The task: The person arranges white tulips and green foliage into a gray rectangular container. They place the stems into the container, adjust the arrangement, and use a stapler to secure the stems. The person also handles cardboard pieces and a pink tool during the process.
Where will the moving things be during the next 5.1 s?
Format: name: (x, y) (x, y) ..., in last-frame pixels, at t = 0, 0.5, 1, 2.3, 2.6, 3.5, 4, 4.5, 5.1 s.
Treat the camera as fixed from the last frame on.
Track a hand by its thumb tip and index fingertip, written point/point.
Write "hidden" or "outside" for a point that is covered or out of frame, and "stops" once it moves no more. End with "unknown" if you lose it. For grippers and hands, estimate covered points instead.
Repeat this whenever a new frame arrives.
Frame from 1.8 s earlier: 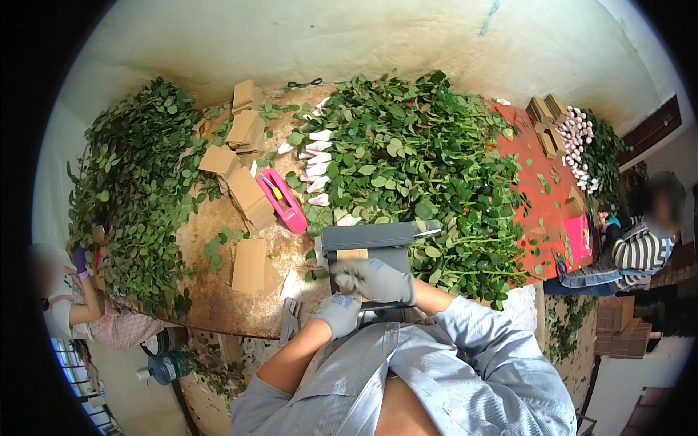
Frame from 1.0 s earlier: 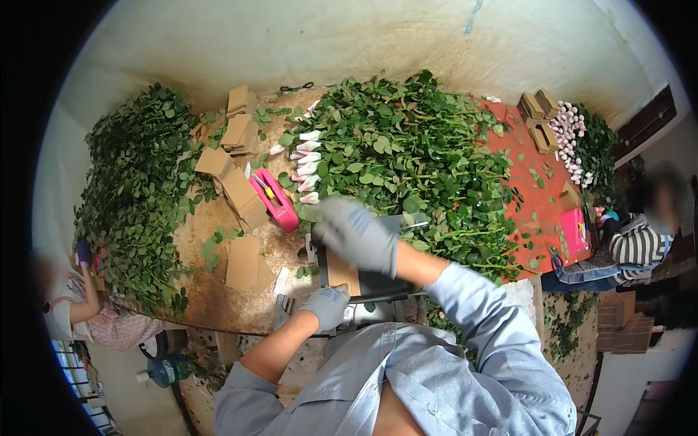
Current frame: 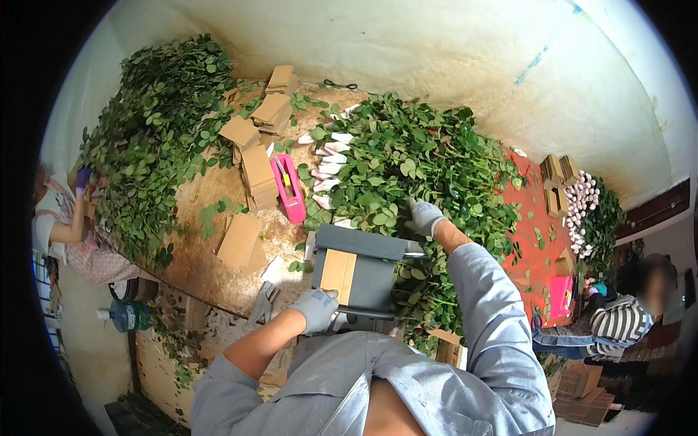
leafy pale pink rose: (412, 220) (441, 180) (424, 284) (403, 308) stops
leafy pale pink rose: hidden hidden hidden hidden hidden (416, 240) (430, 248) (419, 234) (420, 226)
white bud sleeve: (322, 202) (325, 186) (337, 279) (287, 291) hidden hidden hidden hidden hidden
white bud sleeve: hidden hidden hidden hidden hidden (343, 229) (357, 231) (345, 223) (330, 212)
left hand: (329, 313)/(328, 303) (325, 308)/(329, 301) (328, 310)/(330, 306) (276, 288)/(274, 284) (309, 310)/(312, 291) (333, 321)/(335, 309) (330, 317)/(335, 306) stops
right hand: (406, 224)/(410, 206) (434, 171)/(437, 169) (437, 297)/(441, 288) (343, 302)/(334, 294) (341, 301)/(331, 294) (390, 226)/(389, 219) (405, 251)/(405, 246) (404, 212)/(403, 208) (409, 217)/(406, 215)

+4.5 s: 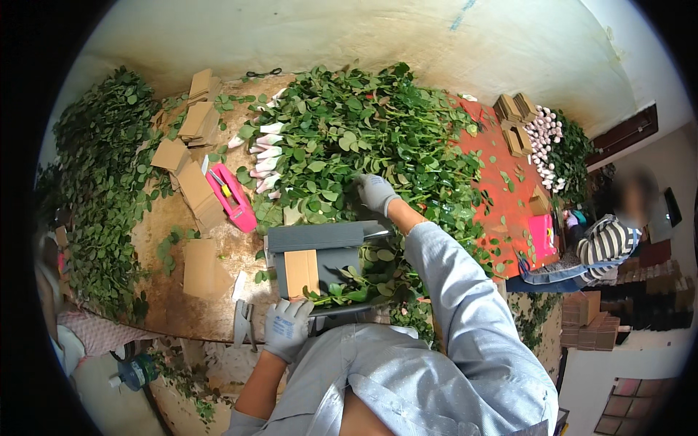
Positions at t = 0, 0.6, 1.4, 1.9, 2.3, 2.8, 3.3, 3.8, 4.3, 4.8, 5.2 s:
leafy pale pink rose: (380, 207) (379, 199) (404, 95) (433, 54) (450, 183) (379, 270) (377, 278) (381, 278) (384, 280) (384, 279) (375, 284)
white bud sleeve: (300, 216) (282, 210) (290, 13) (323, 106) (346, 169) (288, 280) (293, 290) (299, 296) (250, 283) (245, 289) (245, 289)
left hand: (308, 318)/(311, 305) (304, 320)/(310, 308) (305, 315)/(312, 303) (307, 314)/(313, 303) (311, 314)/(315, 301) (312, 318)/(310, 309) (309, 319)/(313, 305) (302, 305)/(300, 290) (243, 292)/(238, 286) (303, 320)/(306, 299) (300, 317)/(306, 300)
right hand: (358, 188)/(357, 184) (365, 192)/(362, 190) (403, 110)/(407, 95) (426, 65)/(422, 56) (449, 194)/(444, 186) (386, 279)/(385, 272) (320, 287)/(314, 279) (323, 295)/(306, 280) (319, 292)/(306, 281) (318, 289)/(307, 279) (355, 192)/(350, 182)

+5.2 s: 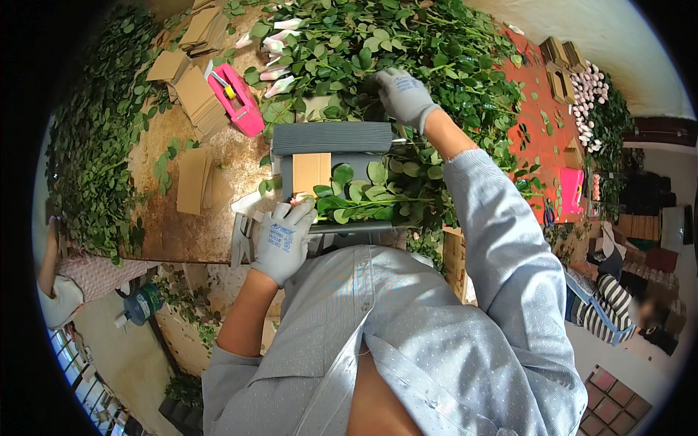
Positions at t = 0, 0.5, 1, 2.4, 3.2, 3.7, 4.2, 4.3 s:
leafy pale pink rose: (390, 93) (429, 99) (414, 148) (403, 179) (406, 177) (403, 185) stops
white bud sleeve: hidden (313, 101) hidden (289, 178) (304, 177) (305, 187) (296, 183) (251, 183)
left hand: (305, 235)/(313, 214) (304, 234)/(312, 216) (305, 233)/(312, 215) (308, 235)/(314, 215) (306, 235)/(313, 215) (298, 199)/(296, 180) (266, 186)/(268, 185) (235, 193)/(230, 187)
right hand: (381, 94)/(376, 83) (417, 95)/(415, 87) (393, 133)/(397, 131) (424, 185)/(420, 179) (327, 179)/(321, 166) (330, 186)/(318, 175) (329, 181)/(319, 172) (326, 186)/(316, 176)

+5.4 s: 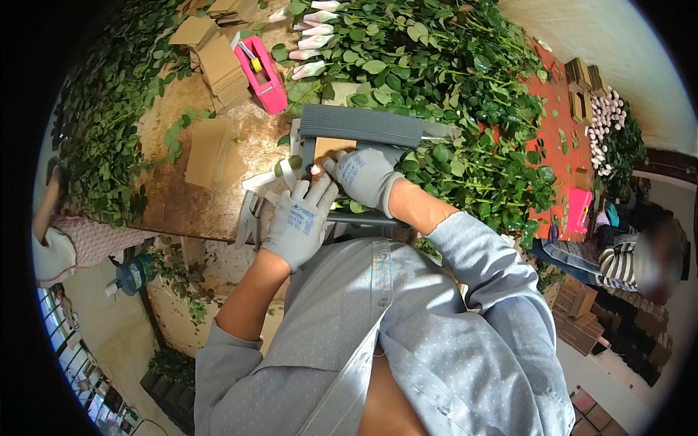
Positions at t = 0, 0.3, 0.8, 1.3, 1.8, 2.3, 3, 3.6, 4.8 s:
leafy pale pink rose: hidden hidden hidden (426, 84) (426, 84) (429, 81) (411, 90) (432, 48) (430, 171)
white bud sleeve: hidden hidden hidden hidden hidden (304, 69) (301, 85) (264, 34) (309, 157)
right hand: (337, 177)/(329, 165) (342, 175)/(335, 160) (371, 167)/(372, 153) (417, 74)/(417, 65) (431, 105)/(431, 103) (425, 82)/(426, 79) (407, 87)/(406, 76) (485, 74)/(474, 57) (337, 163)/(336, 153)

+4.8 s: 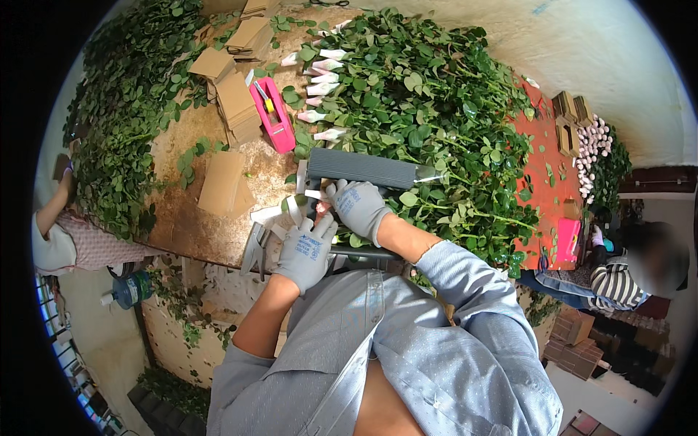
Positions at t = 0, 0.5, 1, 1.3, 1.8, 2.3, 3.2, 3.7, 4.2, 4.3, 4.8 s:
white bud sleeve: (314, 195) (317, 196) (322, 199) (320, 198) (265, 184) (293, 189) stops
left hand: (320, 252)/(332, 225) (332, 242)/(331, 210) (307, 205)/(311, 195) (300, 205)/(306, 198) (255, 197)/(251, 195) (339, 239)/(338, 218) (334, 232)/(334, 217) stops

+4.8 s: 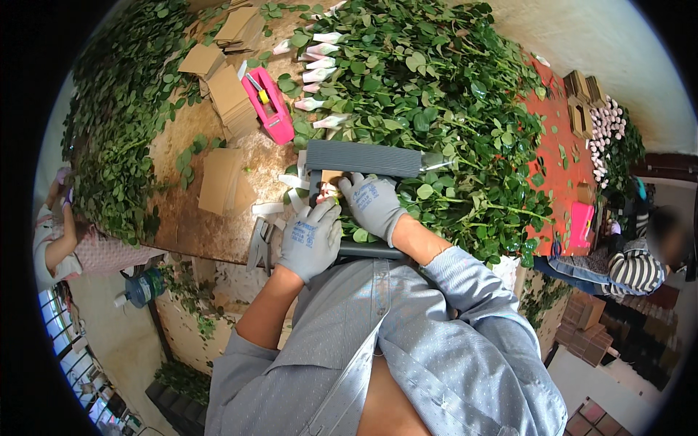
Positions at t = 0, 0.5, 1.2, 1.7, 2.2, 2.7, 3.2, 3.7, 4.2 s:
right hand: (353, 199)/(348, 185) (351, 197)/(343, 181) (351, 199)/(338, 181) (352, 199)/(340, 179) (353, 199)/(344, 179) (353, 199)/(346, 182) (351, 199)/(344, 183) (350, 202)/(342, 184) (392, 96)/(391, 88)

